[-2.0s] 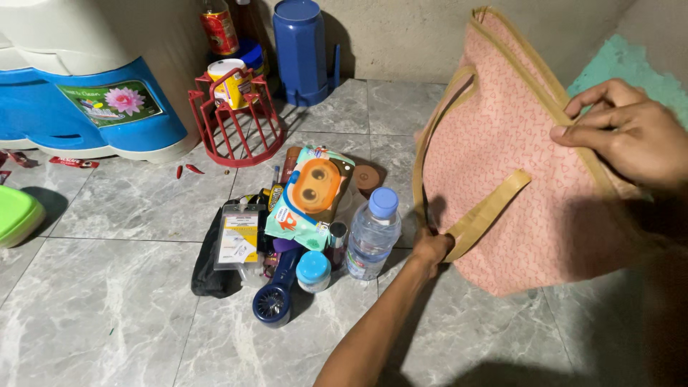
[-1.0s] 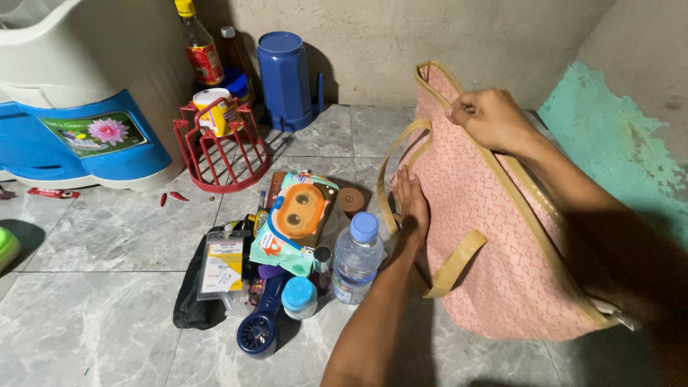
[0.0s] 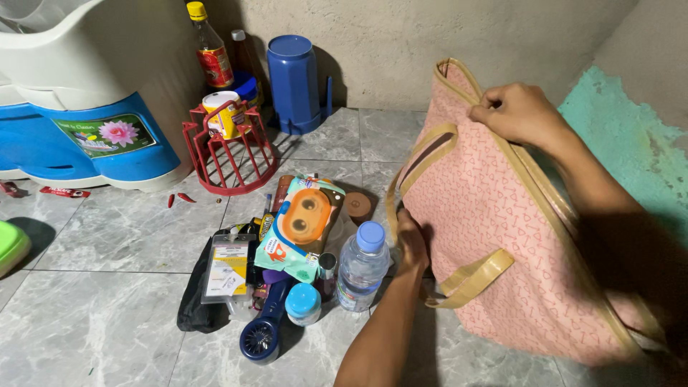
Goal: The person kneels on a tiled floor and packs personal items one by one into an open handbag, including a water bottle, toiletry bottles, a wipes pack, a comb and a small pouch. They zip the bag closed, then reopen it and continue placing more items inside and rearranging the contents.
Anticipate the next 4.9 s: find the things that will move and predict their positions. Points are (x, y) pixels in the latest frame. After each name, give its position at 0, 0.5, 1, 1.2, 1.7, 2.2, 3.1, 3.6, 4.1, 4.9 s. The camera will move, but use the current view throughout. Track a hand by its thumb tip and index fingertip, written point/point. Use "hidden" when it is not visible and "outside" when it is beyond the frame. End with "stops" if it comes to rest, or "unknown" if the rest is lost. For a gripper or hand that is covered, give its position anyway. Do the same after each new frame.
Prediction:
pink handbag with tan trim: (505, 226) (512, 230) (501, 229) (500, 224) (492, 223) (493, 222) (485, 218) (491, 219) (487, 219) (481, 216)
left hand: (403, 212)/(420, 209) (430, 196)/(421, 198) (510, 198)/(452, 170) (516, 207)/(455, 175) (484, 231)/(459, 184) (477, 232)/(481, 196) (462, 231)/(471, 212) (472, 205)/(447, 161) (468, 211)/(446, 166) (463, 212)/(441, 170)
right hand: (472, 116)/(481, 119) (476, 109)/(483, 105) (503, 201)/(479, 162) (542, 231)/(516, 208) (550, 301)/(546, 293) (500, 207)/(492, 198) (446, 106)/(441, 108) (448, 109)/(440, 104) (459, 114)/(449, 112) (481, 154)/(471, 152)

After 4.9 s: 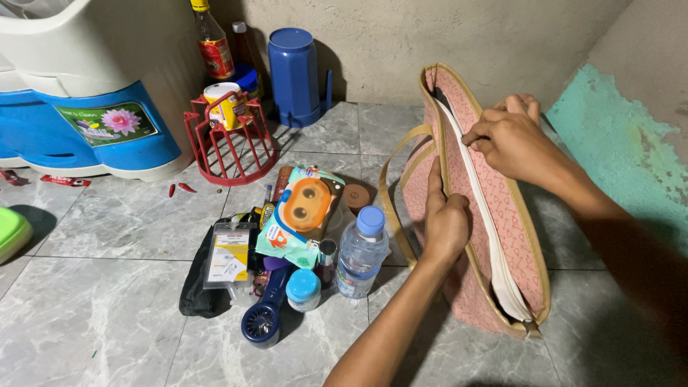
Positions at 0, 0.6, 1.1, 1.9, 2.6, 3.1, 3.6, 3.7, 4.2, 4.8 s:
pink handbag with tan trim: (476, 204) (476, 205) (478, 204) (473, 194) (469, 187) (467, 193) (495, 178) (501, 170) (492, 190) (484, 197)
left hand: (459, 199)/(438, 160) (457, 203)/(438, 161) (458, 199)/(444, 156) (460, 184)/(448, 143) (454, 184)/(443, 143) (451, 197)/(434, 150) (428, 202)/(410, 149) (427, 203)/(406, 150) (475, 214)/(455, 161) (419, 211)/(414, 170)
right hand: (477, 144)/(468, 142) (488, 181)/(476, 176) (497, 215)/(490, 207) (518, 255)/(507, 247) (536, 292)/(519, 286) (492, 194)/(484, 171) (593, 168)/(569, 145) (609, 175)/(592, 147) (570, 181)/(549, 158) (534, 181)/(524, 163)

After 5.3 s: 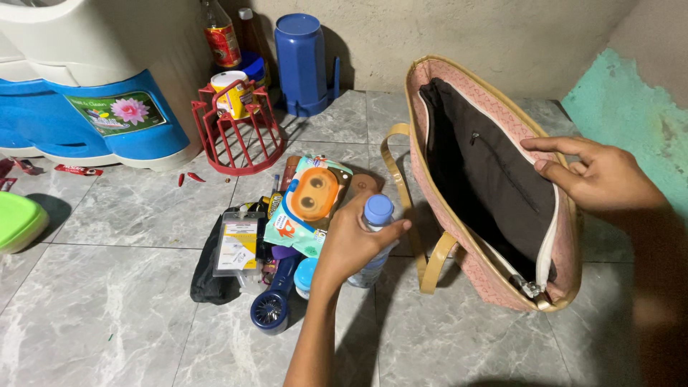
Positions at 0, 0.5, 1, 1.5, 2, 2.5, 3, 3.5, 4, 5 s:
pink handbag with tan trim: (495, 185) (494, 184) (494, 185) (481, 186) (477, 187) (476, 186) (473, 182) (474, 181) (478, 182) (483, 183)
clear water bottle with blue cap: (370, 241) (362, 226) (332, 159) (432, 156) (469, 167) (468, 196) (506, 223) (510, 234) (500, 244) (480, 266)
left hand: (404, 221)/(384, 213) (380, 191)/(368, 195) (303, 129)/(298, 141) (407, 115)/(403, 122) (506, 140)/(475, 144) (497, 187)/(481, 179) (528, 234)/(514, 205) (523, 249)/(515, 214) (497, 286)/(504, 263) (488, 259)/(485, 240)
right hand: (538, 166)/(529, 148) (538, 170)/(527, 152) (538, 170)/(528, 139) (537, 179)/(520, 138) (537, 183)/(520, 141) (541, 183)/(522, 144) (545, 178)/(528, 141) (554, 175)/(533, 137) (556, 175)/(539, 140) (570, 171)/(554, 139)

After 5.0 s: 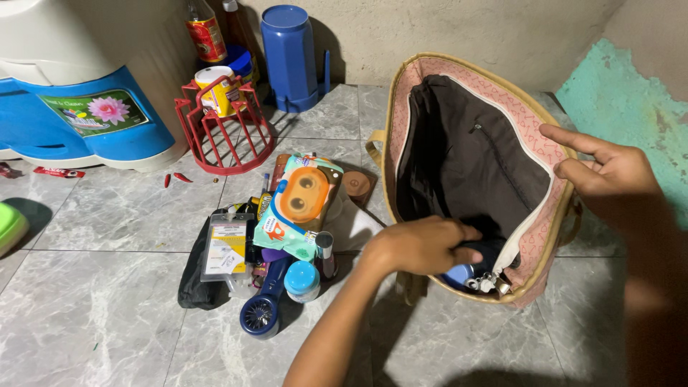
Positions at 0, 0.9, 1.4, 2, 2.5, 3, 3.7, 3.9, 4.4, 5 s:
green wipes pack with orange lid: (298, 206) (299, 206) (297, 204) (426, 149) (455, 129) (464, 170) (476, 204) (469, 200) stops
left hand: (481, 258)/(478, 238) (337, 219)/(309, 160) (330, 207)/(314, 160) (441, 131)/(408, 80) (471, 107)/(426, 62) (470, 143)/(428, 128) (465, 187)/(439, 156) (479, 171)/(464, 164) (425, 209)/(389, 168) (404, 196)/(417, 200)
right hand: (563, 168)/(547, 135) (554, 172)/(535, 141) (548, 171)/(528, 152) (548, 167)/(528, 149) (552, 165)/(531, 146) (563, 163)/(543, 140) (560, 161)/(541, 139) (561, 158)/(543, 134) (574, 160)/(556, 144) (496, 163)/(482, 147)

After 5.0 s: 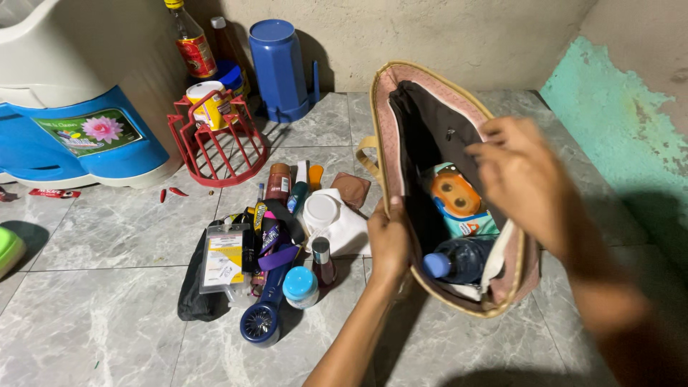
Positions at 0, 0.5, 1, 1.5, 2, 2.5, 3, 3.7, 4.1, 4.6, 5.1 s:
pink handbag with tan trim: (457, 188) (459, 191) (454, 195) (468, 184) (478, 180) (451, 189) stops
small red bottle with silver cap: (323, 261) (323, 261) (323, 261) (323, 261) (323, 261) (320, 252) (318, 243) (460, 158) (463, 192) (484, 215) (480, 203)
left hand: (397, 199)/(410, 203) (438, 217)/(434, 213) (395, 220)/(382, 203) (408, 217)/(406, 199) (378, 215)/(374, 181) (348, 228)/(323, 200) (327, 235)/(308, 229) (468, 158)/(456, 127) (443, 170)/(432, 149) (335, 221)/(321, 202) (313, 289)/(302, 246)
right hand: (484, 164)/(469, 149) (409, 198)/(391, 147) (429, 190)/(415, 151) (455, 168)/(455, 135) (493, 157)/(497, 130) (455, 208)/(438, 181) (455, 202)/(441, 179) (459, 187)/(464, 131) (459, 200)/(463, 175) (484, 212)/(475, 191) (489, 198)/(489, 176)

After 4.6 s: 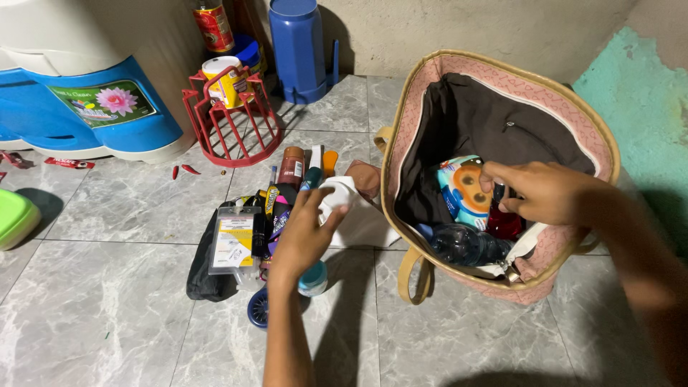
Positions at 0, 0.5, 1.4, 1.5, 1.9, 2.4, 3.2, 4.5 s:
small red bottle with silver cap: (503, 212) (500, 199) (455, 184) (459, 181) (447, 145) hidden hidden hidden
small jar with light blue lid: (313, 278) (310, 275) (363, 234) (378, 245) (377, 243) (377, 247) (305, 199) (467, 165)
left hand: (348, 209)/(334, 189) (322, 277)/(312, 233) (375, 232)/(376, 193) (388, 235)/(390, 200) (388, 238)/(392, 197) (394, 249)/(390, 196) (338, 193)/(313, 165) (341, 162)/(310, 135)
right hand: (503, 208)/(494, 186) (510, 193)/(511, 171) (494, 181)/(466, 177) (495, 166)/(464, 166) (481, 140)/(452, 137) (459, 164)/(436, 162) (458, 189)/(438, 168) (453, 185)/(458, 152)

